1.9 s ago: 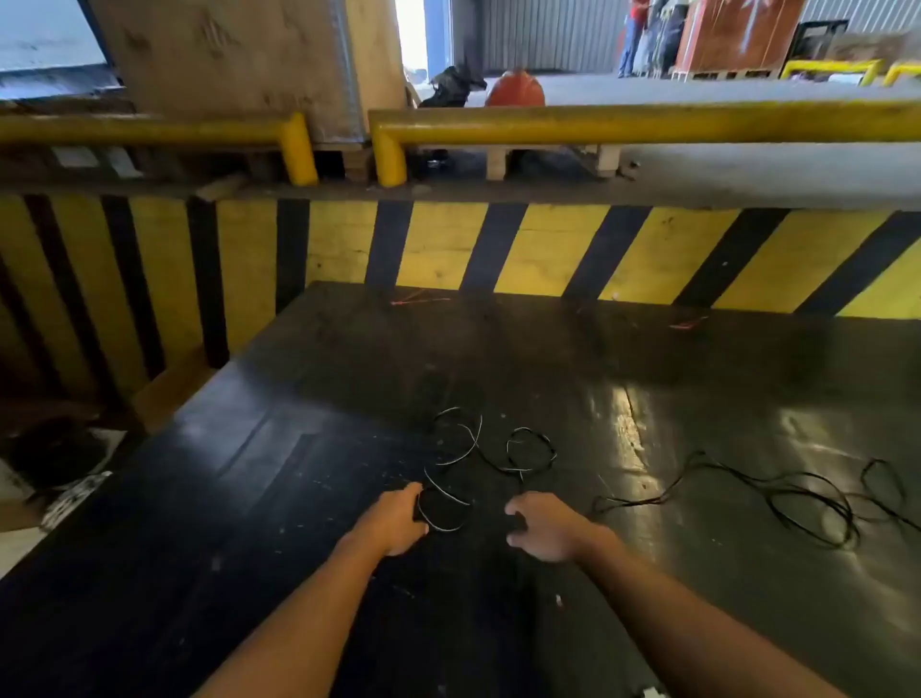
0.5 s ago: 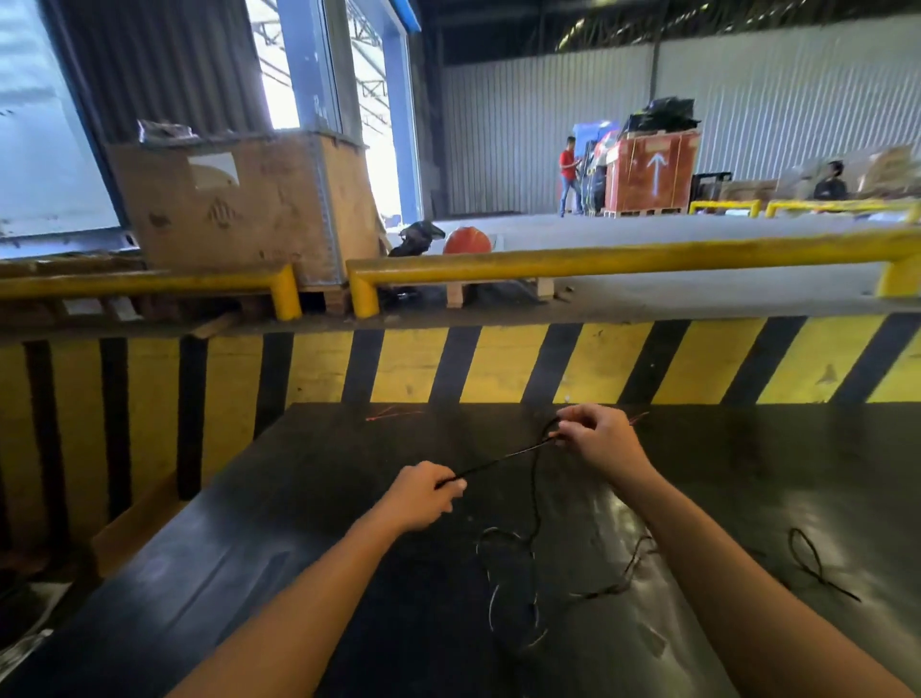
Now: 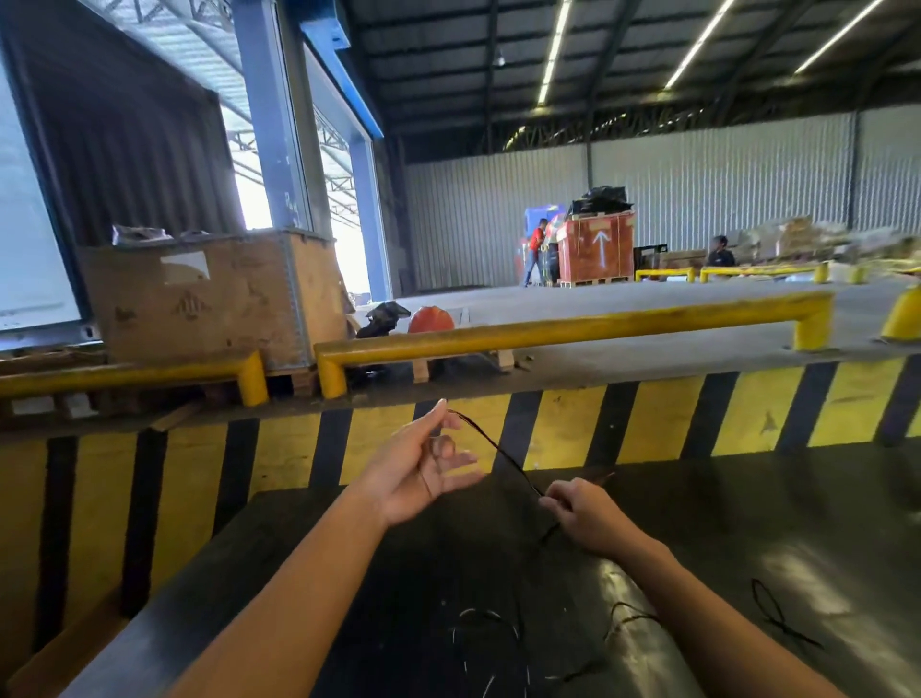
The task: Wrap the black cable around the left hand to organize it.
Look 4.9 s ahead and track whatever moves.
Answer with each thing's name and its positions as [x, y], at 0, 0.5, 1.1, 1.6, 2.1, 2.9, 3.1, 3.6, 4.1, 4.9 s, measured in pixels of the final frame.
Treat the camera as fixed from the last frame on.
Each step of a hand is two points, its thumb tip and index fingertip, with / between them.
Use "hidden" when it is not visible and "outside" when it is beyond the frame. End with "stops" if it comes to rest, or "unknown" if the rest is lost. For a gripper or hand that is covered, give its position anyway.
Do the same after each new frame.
black cable: [521, 472] [500, 455] [502, 441] [506, 421] [493, 467] [485, 447] [494, 464] [499, 372] [494, 502] [449, 513]
left hand: [451, 408]/[466, 426] [436, 369]/[431, 357] [349, 347]/[351, 356] [494, 436]/[511, 444] [477, 347]/[484, 342] [467, 345]/[473, 340] [494, 403]/[509, 407] [473, 307]/[502, 298] [517, 462]/[545, 487] [473, 477]/[478, 496]
right hand: [540, 498]/[540, 509] [540, 467]/[543, 488] [530, 448]/[530, 459] [529, 382]/[528, 387] [507, 486]/[505, 502] [541, 468]/[557, 498] [571, 406]/[592, 417] [494, 520]/[506, 550] [602, 377]/[611, 388] [575, 421]/[594, 437]

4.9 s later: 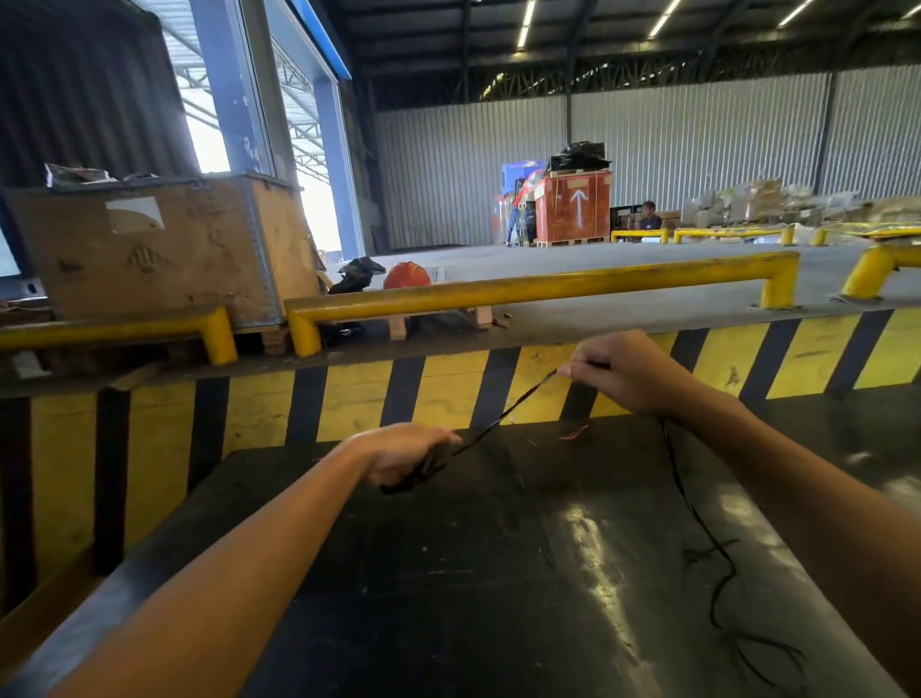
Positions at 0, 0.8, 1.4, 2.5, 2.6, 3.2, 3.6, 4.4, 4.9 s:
black cable: [432, 463] [434, 467] [481, 315] [480, 347] [468, 347] [468, 342] [442, 467] [497, 405] [512, 489]
left hand: [456, 428]/[461, 447] [478, 425]/[479, 440] [461, 275]/[486, 260] [496, 310]/[510, 345] [491, 345]/[481, 380] [435, 297]/[470, 288] [475, 420]/[480, 433] [508, 352]/[526, 346] [538, 433]/[571, 449]
right hand: [560, 369]/[578, 386] [566, 435]/[584, 449] [521, 435]/[537, 456] [499, 405]/[508, 428] [521, 380]/[531, 402] [500, 452]/[513, 481] [550, 418]/[569, 438] [496, 495]/[502, 502] [581, 391]/[574, 402]

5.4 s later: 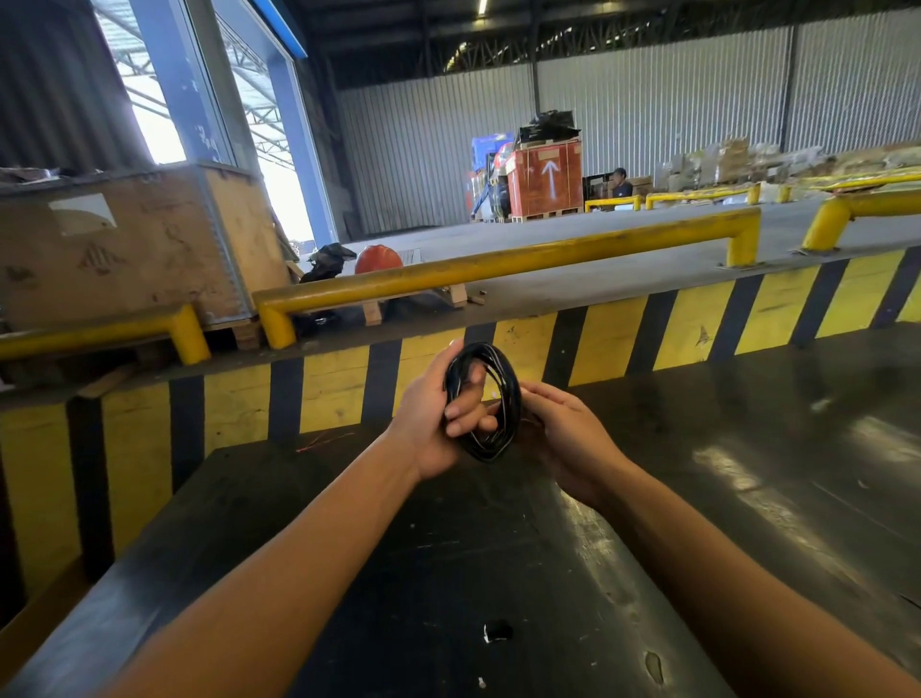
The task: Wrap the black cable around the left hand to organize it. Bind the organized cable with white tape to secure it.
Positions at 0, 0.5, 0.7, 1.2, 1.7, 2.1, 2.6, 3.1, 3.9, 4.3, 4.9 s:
black cable: [482, 402] [487, 404] [501, 414] [477, 459] [444, 572] outside outside [476, 537] [495, 443] [501, 430] [519, 411]
black strap with white tape: [497, 630] [497, 630] [497, 630] [497, 630] [497, 630] [473, 590] [483, 624] [470, 463] [525, 373] [529, 355] [543, 340]
left hand: [464, 342]/[478, 383] [461, 354]/[476, 392] [459, 349]/[485, 383] [469, 383]/[466, 420] [452, 520]/[453, 530] [391, 653]/[402, 646] [411, 643]/[421, 641] [493, 484]/[495, 485] [522, 383]/[526, 395] [526, 366]/[528, 383] [529, 340]/[534, 338]
right hand: [515, 388]/[488, 392] [496, 400]/[481, 411] [510, 396]/[507, 407] [484, 450]/[479, 451] [464, 544]/[463, 560] [501, 639]/[503, 613] [518, 668]/[523, 661] [520, 482]/[516, 476] [546, 354]/[536, 374] [547, 352]/[545, 343] [546, 352]/[552, 345]

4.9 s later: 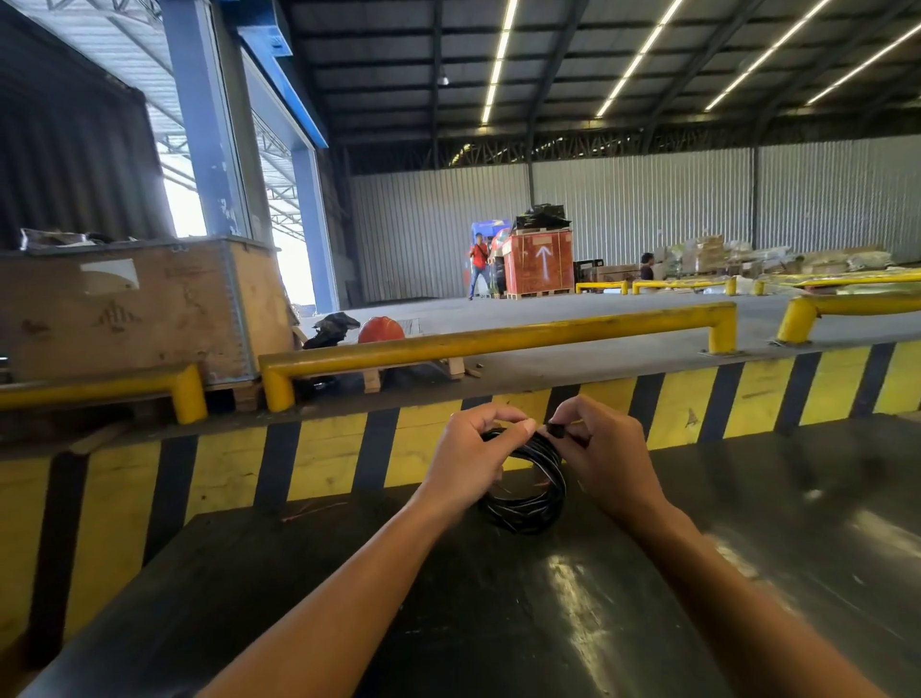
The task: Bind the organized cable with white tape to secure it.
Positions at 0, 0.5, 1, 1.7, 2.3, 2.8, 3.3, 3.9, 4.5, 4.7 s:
black cable: [521, 486] [512, 495] [519, 506] [528, 498] [525, 509] [539, 533] outside outside outside [543, 694]
black strap with white tape: [553, 430] [534, 455] [528, 473] [530, 451] [531, 465] [548, 497] [557, 685] outside outside [573, 696]
black strap with white tape: outside outside outside outside outside outside outside outside [579, 689] [570, 630]
left hand: [531, 420]/[535, 419] [520, 431]/[521, 423] [518, 439]/[523, 473] [514, 431]/[527, 454] [514, 443]/[522, 473] [539, 481]/[534, 479] [526, 677]/[516, 649] outside [564, 688]/outside [560, 628]/[574, 643]
right hand: [545, 432]/[551, 426] [539, 433]/[546, 428] [519, 481]/[524, 437] [531, 449]/[534, 430] [530, 452]/[527, 465] [545, 477]/[545, 492] [582, 667]/[585, 682] outside [588, 681]/[580, 679] [573, 617]/[574, 613]

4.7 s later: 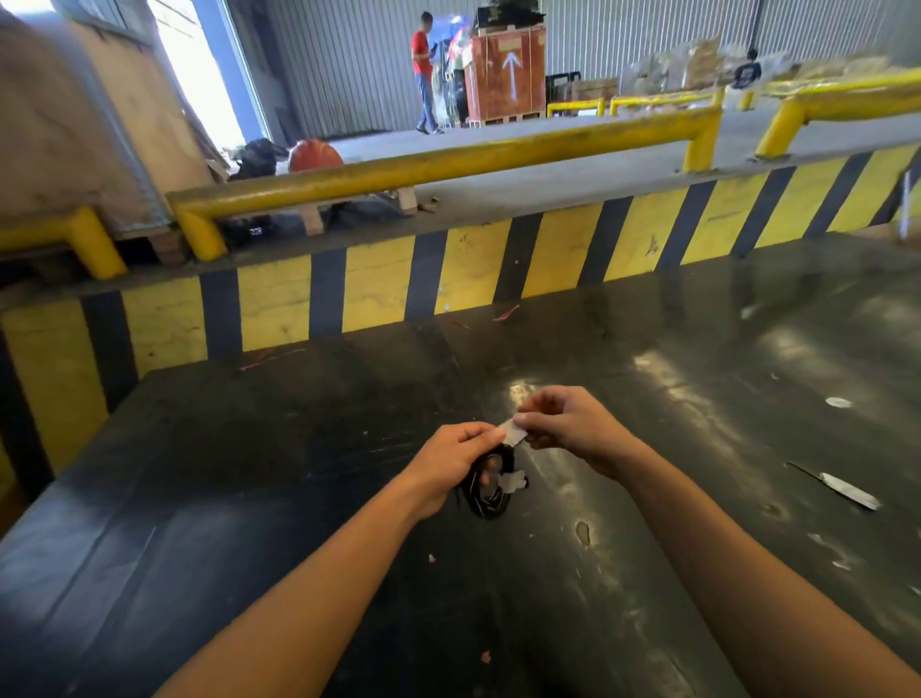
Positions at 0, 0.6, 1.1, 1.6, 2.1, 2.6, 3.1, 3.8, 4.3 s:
black cable: [486, 484] [473, 443] [482, 429] [451, 420] [459, 391] [482, 351] [478, 365] [508, 378] [521, 362]
black strap with white tape: [512, 482] [497, 445] [514, 434] [474, 437] [494, 409] [512, 377] [467, 407] [489, 418] [513, 405]
black strap with white tape: [512, 432] [496, 391] [523, 338] [524, 347] [495, 351] [517, 326] [558, 300] [522, 331] [519, 325]
left hand: [504, 431]/[516, 442] [492, 377]/[499, 411] [508, 357]/[507, 395] [499, 362]/[489, 393] [466, 310]/[476, 324] [461, 342]/[482, 348] [463, 334]/[482, 346] [497, 337]/[510, 354] [497, 339]/[513, 298]
right hand: [516, 421]/[518, 418] [500, 392]/[492, 392] [545, 333]/[529, 344] [516, 354]/[508, 361] [477, 366]/[472, 363] [511, 327]/[508, 324] [547, 306]/[542, 302] [522, 304]/[505, 327] [506, 300]/[511, 310]

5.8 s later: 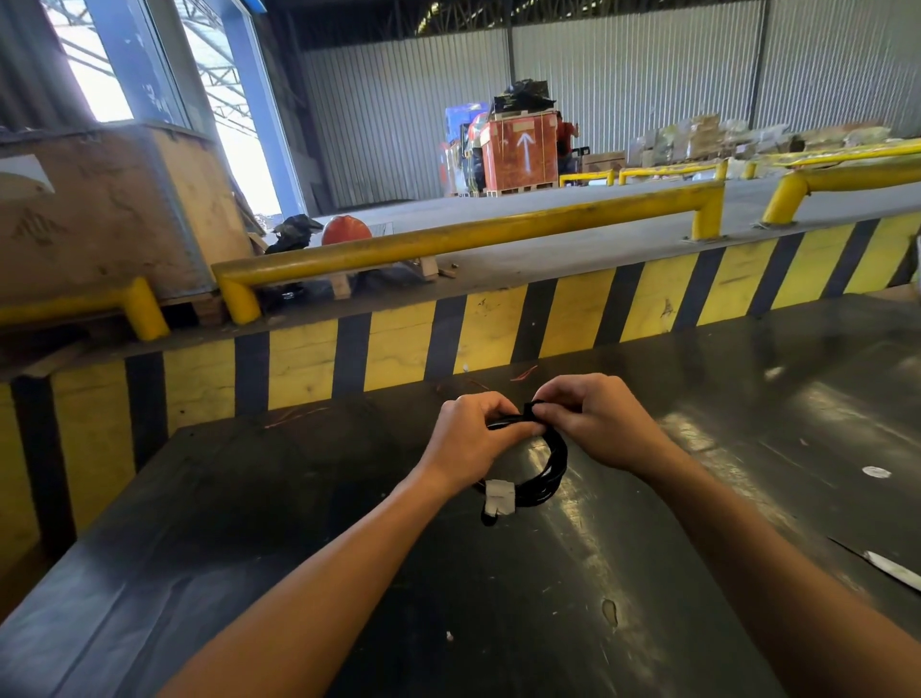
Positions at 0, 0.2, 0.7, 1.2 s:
black cable: [522, 461] [519, 461] [498, 550] [472, 602]
black strap with white tape: [499, 498] [495, 493] [472, 560] [449, 608]
black strap with white tape: [531, 410] [543, 415] [532, 531] [503, 585]
left hand: [536, 427]/[528, 414] [520, 462]/[511, 447] [477, 554]/[469, 541] [451, 603]/[435, 590]
right hand: [535, 406]/[526, 406] [541, 412]/[534, 411] [527, 534]/[530, 518] [502, 585]/[503, 576]

